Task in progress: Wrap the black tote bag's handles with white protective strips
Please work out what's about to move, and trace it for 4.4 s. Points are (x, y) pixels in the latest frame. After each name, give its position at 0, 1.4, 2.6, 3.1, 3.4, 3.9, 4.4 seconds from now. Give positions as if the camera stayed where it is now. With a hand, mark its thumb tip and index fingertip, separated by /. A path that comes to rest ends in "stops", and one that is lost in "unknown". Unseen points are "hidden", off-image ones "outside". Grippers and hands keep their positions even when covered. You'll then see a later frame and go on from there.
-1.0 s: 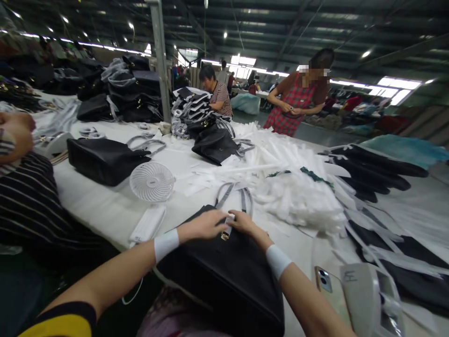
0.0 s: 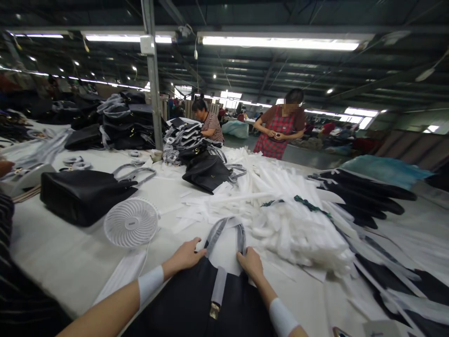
black tote bag with wrapped handles: (212, 309) (213, 262) (220, 308) outside outside outside outside
left hand: (205, 246)/(201, 237) (234, 238)/(237, 235) (190, 289)/(188, 263) (179, 322)/(181, 295) (209, 258)/(205, 250) (207, 256)/(208, 250) (219, 243)/(215, 246)
right hand: (240, 252)/(243, 253) (250, 233)/(249, 243) unknown

